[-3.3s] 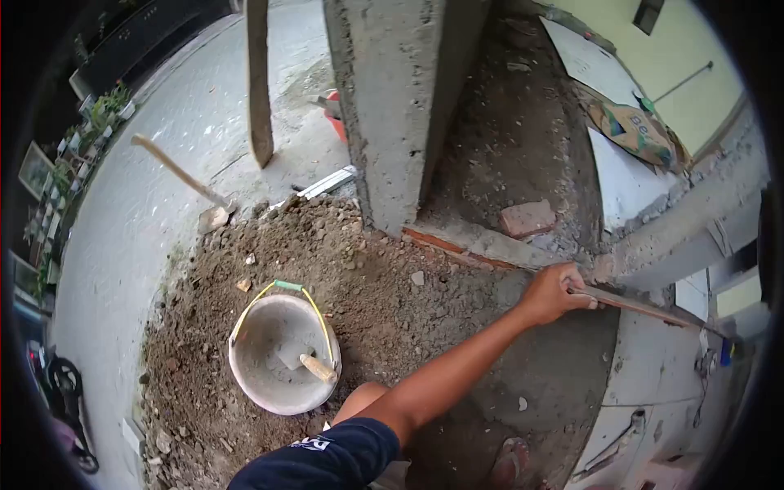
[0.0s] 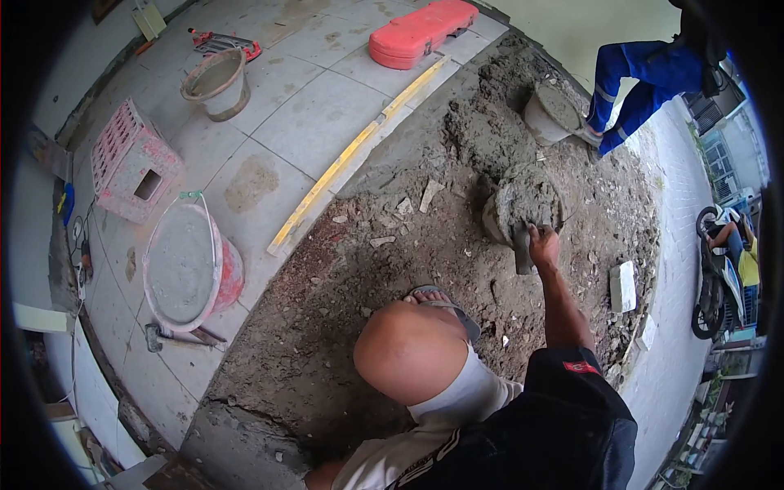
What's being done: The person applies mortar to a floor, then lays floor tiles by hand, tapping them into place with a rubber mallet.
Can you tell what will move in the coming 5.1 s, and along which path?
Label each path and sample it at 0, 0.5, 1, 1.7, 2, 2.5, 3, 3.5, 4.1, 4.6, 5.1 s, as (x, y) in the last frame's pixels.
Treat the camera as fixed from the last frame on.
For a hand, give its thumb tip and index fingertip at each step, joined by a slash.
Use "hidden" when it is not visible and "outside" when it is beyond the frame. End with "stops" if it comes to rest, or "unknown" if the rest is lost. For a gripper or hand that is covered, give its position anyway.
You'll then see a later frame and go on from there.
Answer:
long rectangular float trowel: hidden hidden hidden (228, 465) (255, 488) (240, 477) (213, 453) (206, 461) (215, 452) (227, 464) (211, 468)

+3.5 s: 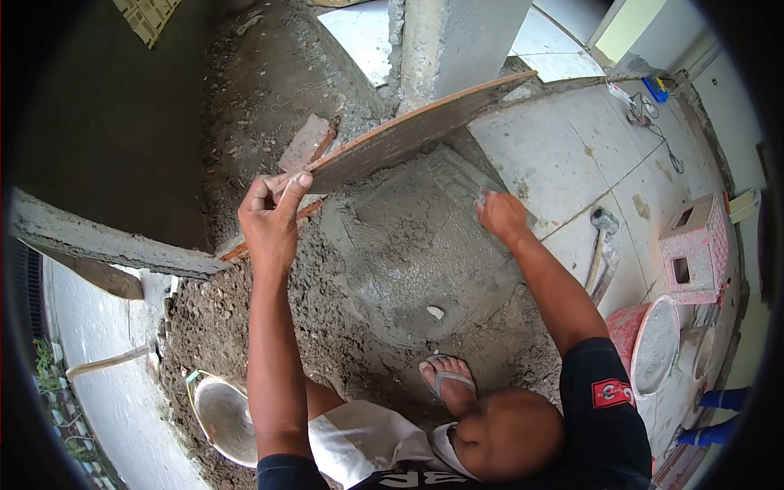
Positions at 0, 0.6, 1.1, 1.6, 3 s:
long rectangular float trowel: (468, 186) (470, 208) (456, 224) (455, 184) (541, 267)
right hand: (475, 206)/(484, 205) (466, 207)/(475, 207) (447, 215)/(455, 215) (455, 213)/(465, 211) (538, 260)/(540, 262)

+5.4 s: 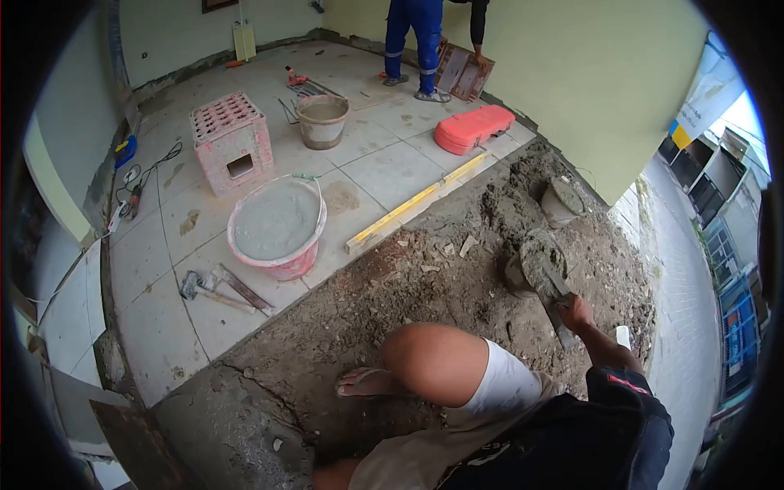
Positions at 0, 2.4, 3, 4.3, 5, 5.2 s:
long rectangular float trowel: hidden hidden (440, 318) (213, 389) (214, 385) (223, 410)

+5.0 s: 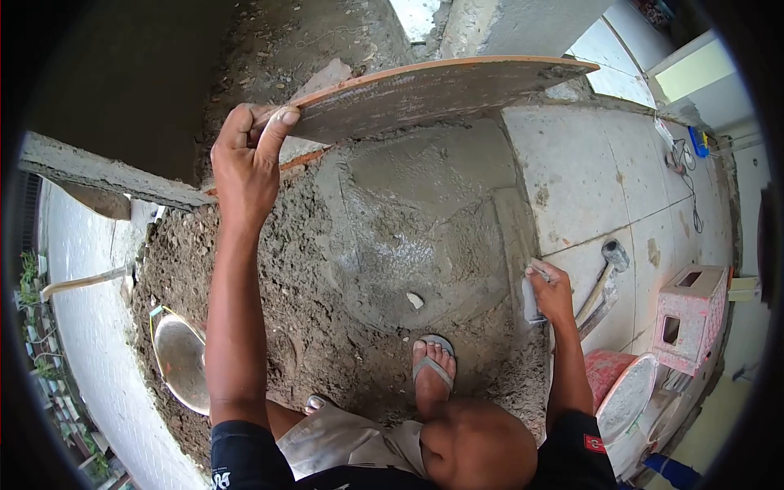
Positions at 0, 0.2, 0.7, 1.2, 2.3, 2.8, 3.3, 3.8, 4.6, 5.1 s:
large floor tile with brown back: (435, 93) (422, 108) (391, 118) (407, 114) (436, 117) (433, 113) (436, 117) (437, 116) (460, 126) (484, 110)
long rectangular float trowel: (521, 260) (486, 259) (409, 273) (427, 252) (489, 205) (496, 215) (413, 291) (419, 293) (508, 339) (528, 399)
left hand: (289, 112)/(278, 124) (293, 120)/(281, 130) (296, 123)/(269, 139) (300, 119)/(272, 135) (311, 117)/(286, 123) (314, 115)/(288, 122) (324, 111)/(296, 115) (322, 111)/(294, 116) (328, 116)/(301, 119) (317, 107)/(305, 101)
right hand: (524, 271)/(526, 266) (492, 268)/(498, 262) (426, 290)/(427, 267) (436, 255)/(444, 238) (483, 208)/(495, 209) (495, 206)/(504, 206) (429, 296)/(436, 277) (440, 302)/(443, 286) (508, 359)/(523, 346) (634, 412)/(636, 409)

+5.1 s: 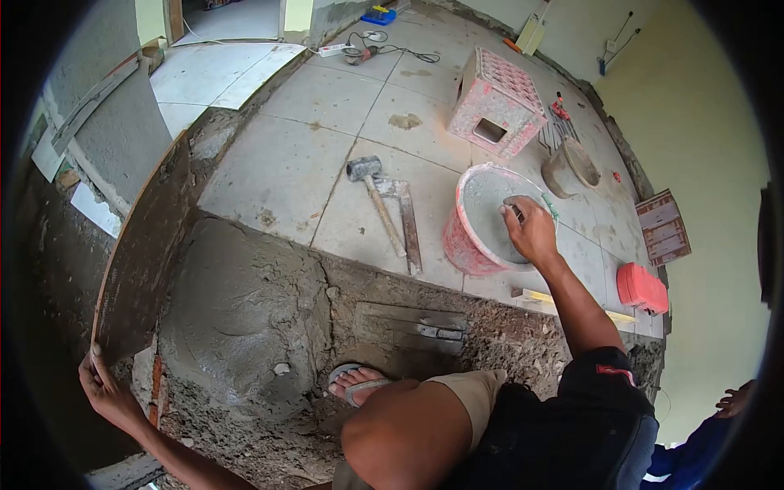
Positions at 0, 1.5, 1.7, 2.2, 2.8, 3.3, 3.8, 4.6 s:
large floor tile with brown back: (145, 251) outside hidden hidden hidden outside outside (117, 333)
left hand: (92, 348)/(94, 349) outside outside outside outside outside outside (119, 378)/(113, 392)
right hand: (503, 214)/(505, 210) outside outside outside outside outside outside (261, 443)/(227, 414)

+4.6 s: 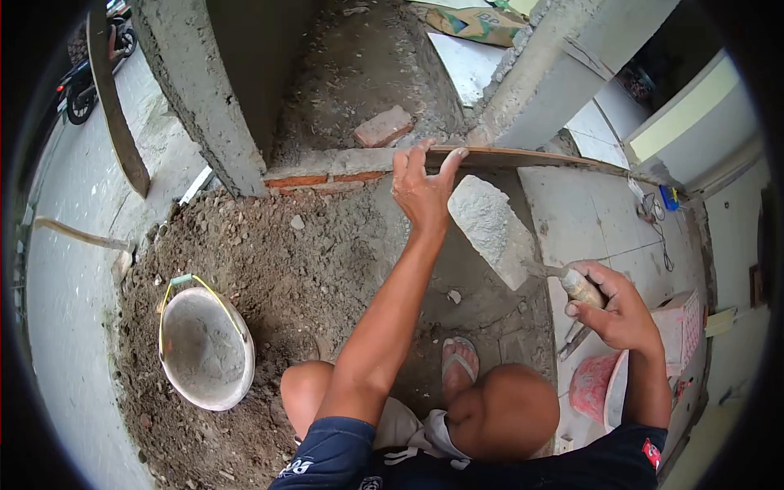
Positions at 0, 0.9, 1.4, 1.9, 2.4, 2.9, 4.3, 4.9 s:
large floor tile with brown back: (527, 159) (523, 149) (521, 152) (515, 150) (520, 153) (522, 152) (473, 166) (506, 151)
wooden-handled mason's trowel: (508, 243) (466, 204) (479, 242) (453, 240) (512, 277) (493, 264) (296, 225) (216, 364)
left hand: (460, 155)/(431, 144) (460, 139)/(437, 131) (463, 141)/(437, 133) (461, 138)/(434, 130) (463, 139)/(435, 131) (465, 138)/(437, 129) (457, 147)/(427, 133) (458, 145)/(434, 134)
right hand: (569, 312)/(565, 280) (485, 225)/(489, 221) (495, 269)/(496, 260) (489, 270)/(491, 258) (524, 308)/(528, 298) (518, 294)/(521, 283) (336, 290)/(300, 258) (554, 153)/(563, 153)

